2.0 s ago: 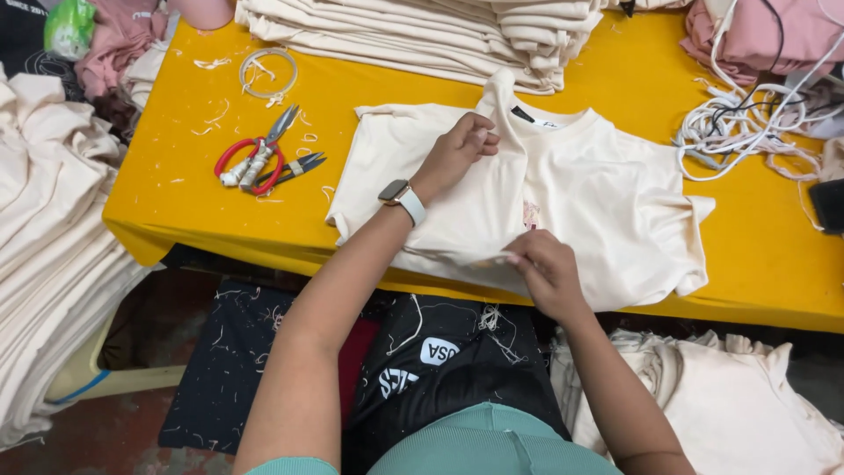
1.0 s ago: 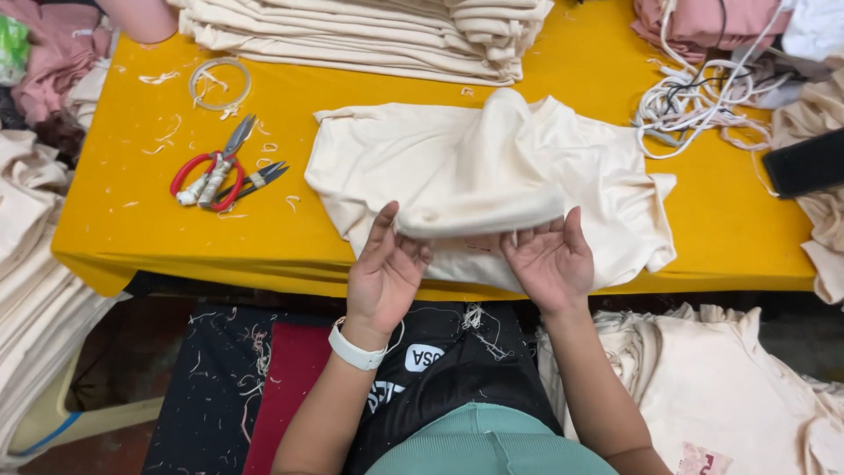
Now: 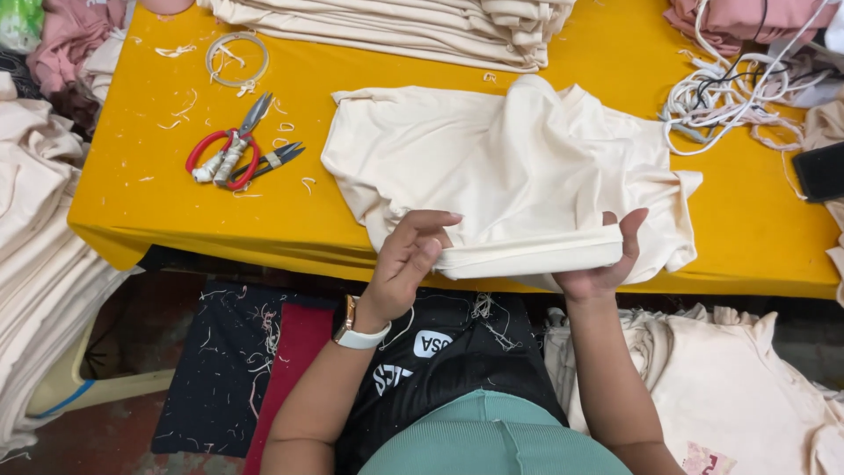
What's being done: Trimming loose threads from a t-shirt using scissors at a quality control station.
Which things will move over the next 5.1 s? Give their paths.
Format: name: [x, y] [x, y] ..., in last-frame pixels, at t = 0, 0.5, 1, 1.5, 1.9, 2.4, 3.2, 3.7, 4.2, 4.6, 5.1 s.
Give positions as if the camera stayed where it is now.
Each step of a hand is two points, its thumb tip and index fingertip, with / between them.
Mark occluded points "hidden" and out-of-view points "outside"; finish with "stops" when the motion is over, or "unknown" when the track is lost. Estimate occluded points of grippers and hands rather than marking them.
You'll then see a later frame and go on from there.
cream t-shirt with FUBU logo: [512, 181] [507, 180] [509, 181] [528, 184] [527, 177] [538, 175] [551, 180] [548, 180] stops
red-handled scissors: [235, 145] [235, 145] [235, 145] [235, 145] [238, 139] [277, 125] [441, 156] [437, 163] [415, 220] [412, 226] [433, 238]
left hand: [433, 243]/[454, 214] [437, 226]/[430, 209] [445, 235]/[457, 219] [524, 235]/[547, 208] [243, 148]/[211, 138] [312, 152]/[281, 114] [482, 187]/[463, 166] [445, 190]/[440, 167] [389, 249]/[402, 209] [406, 265]/[406, 232] [418, 269]/[422, 230]
right hand: [644, 208]/[614, 247] [622, 230]/[595, 269] [570, 253]/[538, 210] [586, 176]/[543, 176] [594, 169]/[643, 109] [506, 187]/[540, 129] [483, 201]/[511, 149] [482, 202]/[507, 144] [484, 205]/[507, 148] [485, 201]/[517, 145] [498, 200]/[529, 145]

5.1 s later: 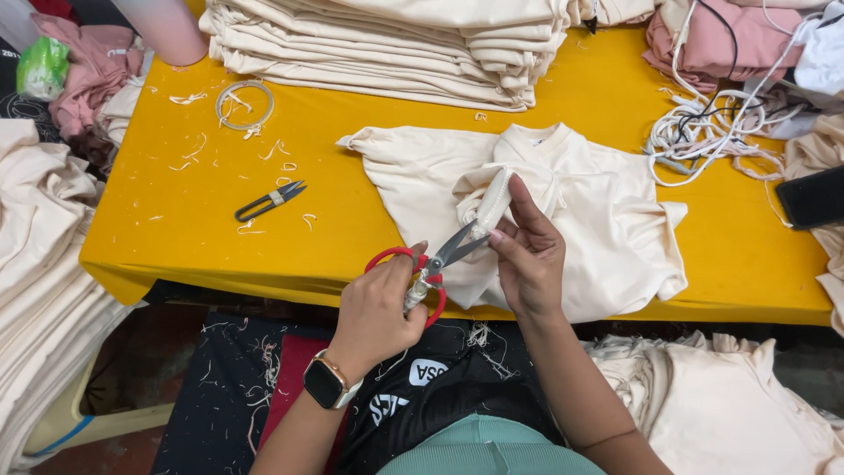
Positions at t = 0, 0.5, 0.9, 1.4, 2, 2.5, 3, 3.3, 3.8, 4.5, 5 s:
red-handled scissors: [427, 272] [436, 268] [438, 268] [431, 269] [429, 269] [428, 267] [435, 266] [439, 270] [450, 267] [452, 270] [457, 274]
left hand: [414, 302]/[417, 264] [430, 298]/[435, 261] [431, 299]/[437, 261] [426, 299]/[432, 261] [423, 301]/[432, 268] [419, 299]/[430, 266] [431, 296]/[439, 263] [432, 303]/[440, 268] [445, 300]/[454, 269] [455, 302]/[464, 272] [454, 306]/[461, 279]

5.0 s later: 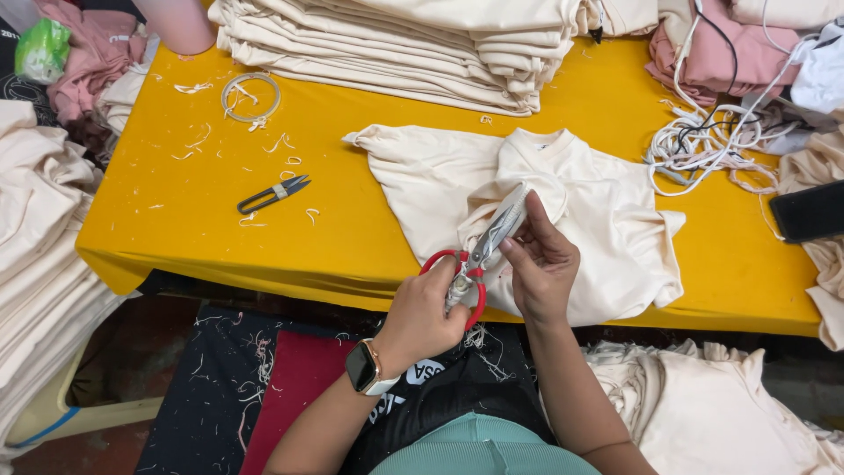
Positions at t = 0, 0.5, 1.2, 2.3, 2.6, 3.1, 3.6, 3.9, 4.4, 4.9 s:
red-handled scissors: [468, 269] [456, 262] [439, 253] [475, 251] [456, 264] [459, 267] [463, 251] [461, 271] [454, 279] [479, 275]
left hand: [457, 304]/[465, 277] [458, 294]/[460, 265] [474, 273]/[458, 258] [497, 275]/[491, 257] [485, 291]/[472, 273] [484, 289]/[471, 273] [505, 281]/[481, 253] [491, 298]/[478, 281] [483, 302]/[469, 288] [468, 308]/[471, 284]
right hand: [500, 242]/[535, 197] [492, 248]/[529, 198] [542, 234]/[583, 170] [527, 246]/[586, 180] [585, 227]/[637, 164] [556, 224]/[585, 177] [502, 264]/[562, 191] [540, 247]/[576, 182] [541, 241]/[569, 190] [525, 247]/[561, 199]

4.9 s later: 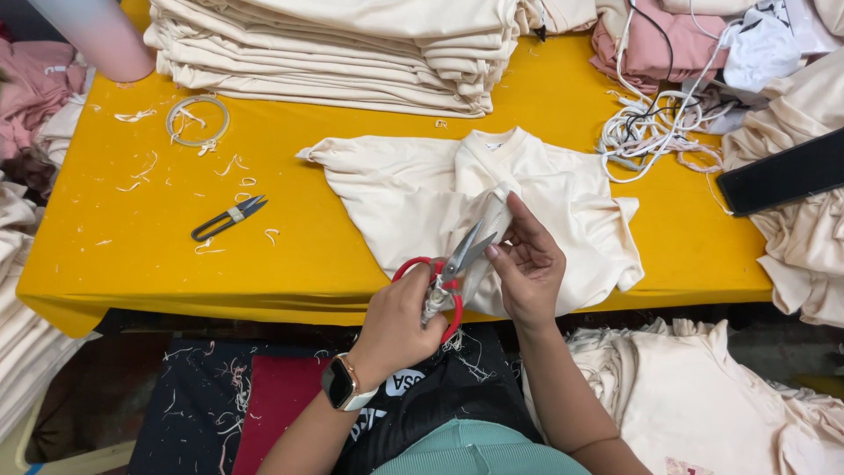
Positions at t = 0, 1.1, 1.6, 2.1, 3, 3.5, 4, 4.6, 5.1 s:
cream t-shirt with FUBU logo: [487, 216] [486, 217] [487, 218] [488, 218] [494, 220] [472, 216] [472, 216] [470, 195] [456, 203]
red-handled scissors: [444, 278] [451, 274] [445, 269] [446, 267] [440, 191] [148, 177] [155, 183] stops
left hand: [436, 313]/[437, 289] [436, 308]/[446, 284] [432, 299]/[436, 265] [429, 301]/[438, 266] [433, 216]/[429, 182] [161, 182]/[140, 182] [484, 141]/[480, 129] [526, 112]/[506, 52] [560, 216]/[535, 171]
right hand: [486, 247]/[515, 196] [480, 254]/[507, 205] [478, 258]/[508, 200] [477, 261]/[505, 201] [489, 267]/[510, 206] unknown

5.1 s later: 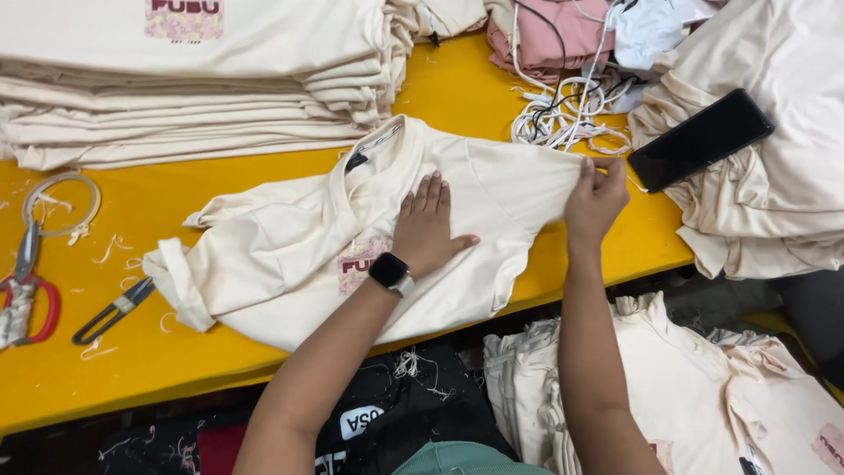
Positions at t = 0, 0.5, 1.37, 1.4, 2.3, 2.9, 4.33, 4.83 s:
cream t-shirt with FUBU logo: [376, 237] [360, 248] [347, 259] [350, 260] [345, 257] [350, 262] [366, 245] [323, 172]
left hand: [477, 237]/[447, 191] [310, 246]/[308, 229] [286, 287]/[269, 278] [293, 290]/[278, 280] [276, 317]/[283, 279] [270, 346]/[278, 284] [199, 287]/[188, 290] outside
right hand: [591, 165]/[591, 165] [422, 245]/[399, 222] [362, 280]/[342, 246] [349, 289]/[333, 251] [480, 287]/[463, 283] [501, 285]/[475, 277] [521, 221]/[495, 207] unknown

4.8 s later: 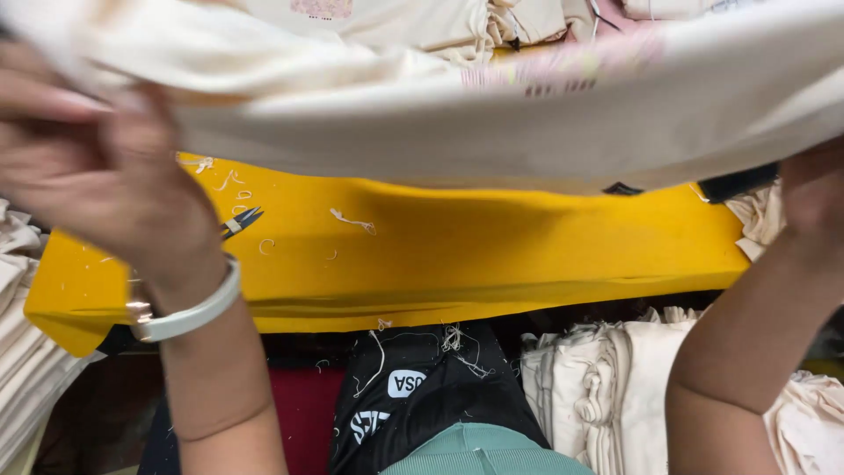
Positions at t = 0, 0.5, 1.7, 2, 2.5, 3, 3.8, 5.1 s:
cream t-shirt with FUBU logo: [462, 106] [447, 188] [441, 182] [443, 180] [436, 184] [439, 183] stops
small black thread snips: [237, 223] [237, 223] [237, 223] [237, 223] [237, 223] [237, 223] [323, 210] [357, 255]
left hand: [116, 87]/[104, 117] [235, 19]/[215, 4] [387, 279]/[391, 280] [396, 284]/[397, 282] [393, 306]/[380, 289] [375, 291]/[374, 272] [321, 228]/[325, 206] [368, 260]/[365, 253]

